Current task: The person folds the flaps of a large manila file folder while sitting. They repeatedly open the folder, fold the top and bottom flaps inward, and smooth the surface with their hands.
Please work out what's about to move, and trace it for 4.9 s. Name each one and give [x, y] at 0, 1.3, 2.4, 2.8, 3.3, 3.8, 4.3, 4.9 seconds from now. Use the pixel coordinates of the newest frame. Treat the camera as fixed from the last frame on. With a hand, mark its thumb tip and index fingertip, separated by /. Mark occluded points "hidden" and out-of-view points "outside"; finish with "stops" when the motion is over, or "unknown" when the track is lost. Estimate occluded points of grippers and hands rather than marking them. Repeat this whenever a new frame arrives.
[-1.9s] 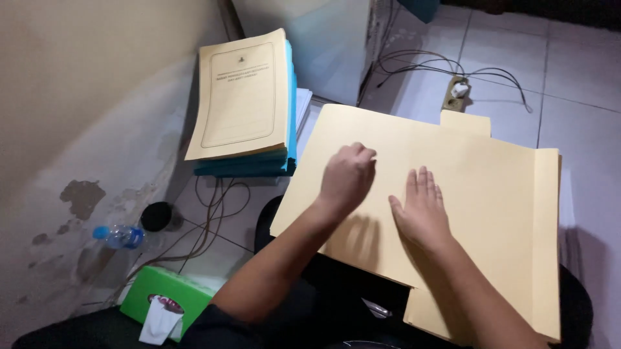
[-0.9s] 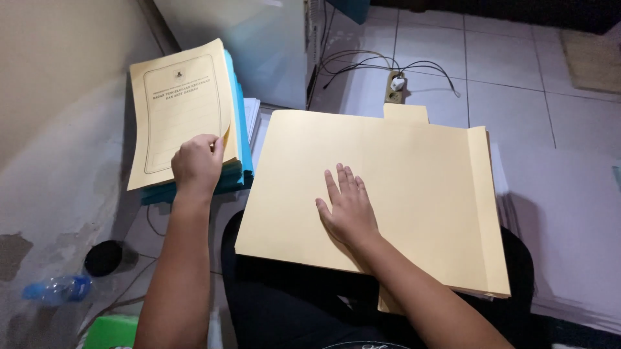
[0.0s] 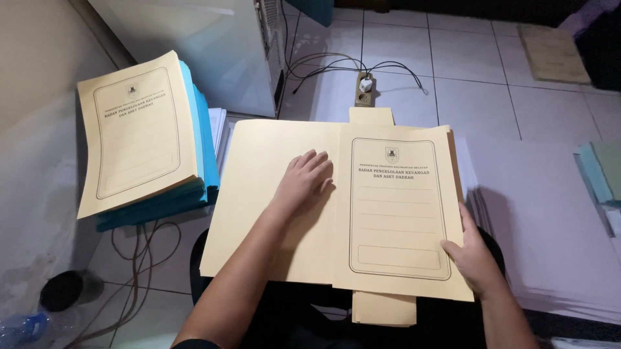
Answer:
manila folder with printed cover: [396, 208] [388, 205] [388, 204] [390, 205] [390, 186] [348, 205] stops
left hand: [329, 184]/[330, 166] [334, 202]/[334, 170] [335, 213]/[334, 170] [334, 212]/[334, 170] [324, 186]/[334, 172] [114, 214]/[178, 164] [338, 150]/[341, 143] [338, 159]/[340, 154]
right hand: [443, 242]/[455, 201] [434, 236]/[449, 198] [445, 234]/[454, 205] [437, 229]/[449, 204] [405, 202]/[386, 193] [319, 240]/[326, 206] [321, 234]/[325, 213] [392, 224]/[416, 202]

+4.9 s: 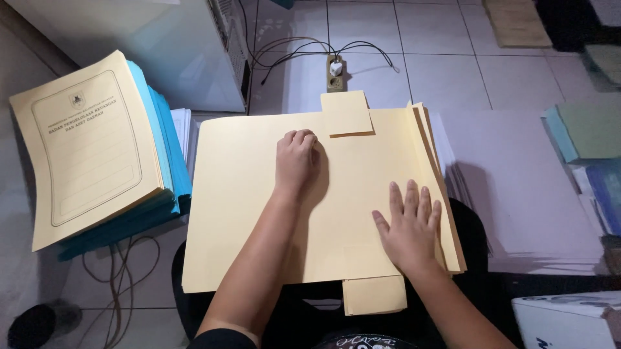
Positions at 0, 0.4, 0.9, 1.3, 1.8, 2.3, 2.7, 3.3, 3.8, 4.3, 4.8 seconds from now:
manila folder with printed cover: [330, 197] [311, 187] [321, 158] [332, 183] [310, 186] [282, 175] [284, 165] [311, 206] [327, 183] [328, 180] [377, 229]
left hand: [313, 151]/[314, 145] [326, 156]/[325, 134] [326, 157]/[328, 128] [326, 154]/[328, 126] [336, 158]/[333, 123] [327, 152]/[320, 127] [323, 148]/[313, 124] [323, 148]/[310, 123] [324, 149]/[307, 123] [326, 147]/[308, 122] [329, 261]/[323, 229]
right hand: [374, 212]/[395, 186] [391, 188]/[405, 161] [378, 142]/[393, 114] [386, 276]/[384, 212] [352, 249]/[352, 210] [325, 122]/[330, 109] [316, 116]/[332, 108] [397, 210]/[412, 181] [392, 147]/[404, 125] [393, 184]/[405, 158] [395, 206]/[409, 176]

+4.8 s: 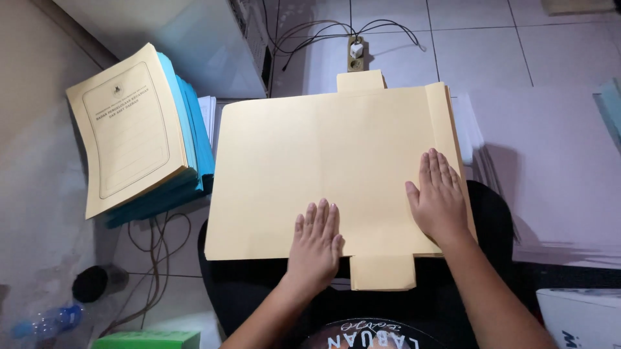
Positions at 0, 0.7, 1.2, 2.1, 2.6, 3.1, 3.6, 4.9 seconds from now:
manila folder with printed cover: [335, 174] [338, 175] [254, 177] stops
manila folder with printed cover: [126, 131] [126, 131] [126, 131] [130, 126] [146, 155] [304, 150] [387, 160] [393, 153]
left hand: [339, 236]/[333, 206] [334, 112]/[320, 93] [294, 186]/[294, 174] [173, 161]/[169, 165] [220, 199]/[190, 158] [363, 244]/[357, 213] [325, 165]/[331, 143] [321, 161]/[324, 141]
right hand: [409, 185]/[426, 155] [406, 185]/[426, 157] [350, 197]/[360, 164] [260, 198]/[258, 167] [260, 199]/[258, 169] [335, 170]/[325, 150] [437, 183]/[450, 148] [443, 177]/[455, 136]

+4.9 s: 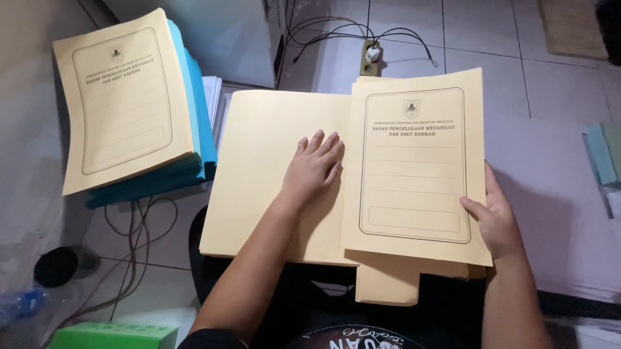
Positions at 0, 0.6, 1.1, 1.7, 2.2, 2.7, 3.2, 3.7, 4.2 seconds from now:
manila folder with printed cover: [414, 167] [397, 180] [396, 181] [396, 182] [403, 175] [351, 174] [352, 183] stops
left hand: [337, 165]/[342, 144] [347, 177]/[347, 147] [347, 182]/[345, 147] [347, 183]/[345, 148] [338, 168]/[340, 155] [325, 164]/[329, 136] [328, 178]/[323, 145] [350, 139]/[349, 117] [352, 140]/[350, 119]
right hand: [463, 198]/[479, 159] [447, 211]/[466, 172] [447, 211]/[466, 170] [443, 205]/[458, 172] [487, 177]/[443, 178] [338, 212]/[337, 181] [334, 226]/[334, 188] [336, 222]/[335, 192] [396, 195]/[416, 170]

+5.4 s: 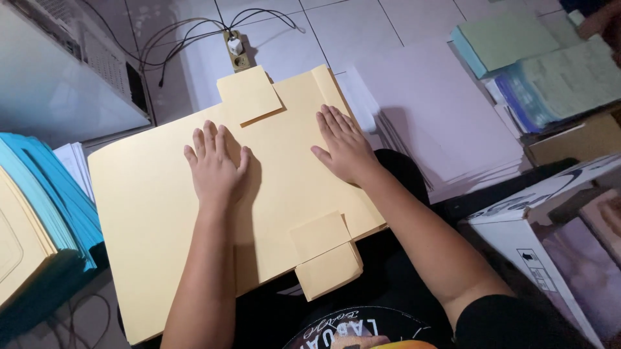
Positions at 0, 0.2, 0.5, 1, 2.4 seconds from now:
right hand: [312, 150]/[319, 117] [327, 171]/[333, 136] [306, 125]/[313, 94] [324, 139]/[325, 109] [329, 186]/[313, 160]

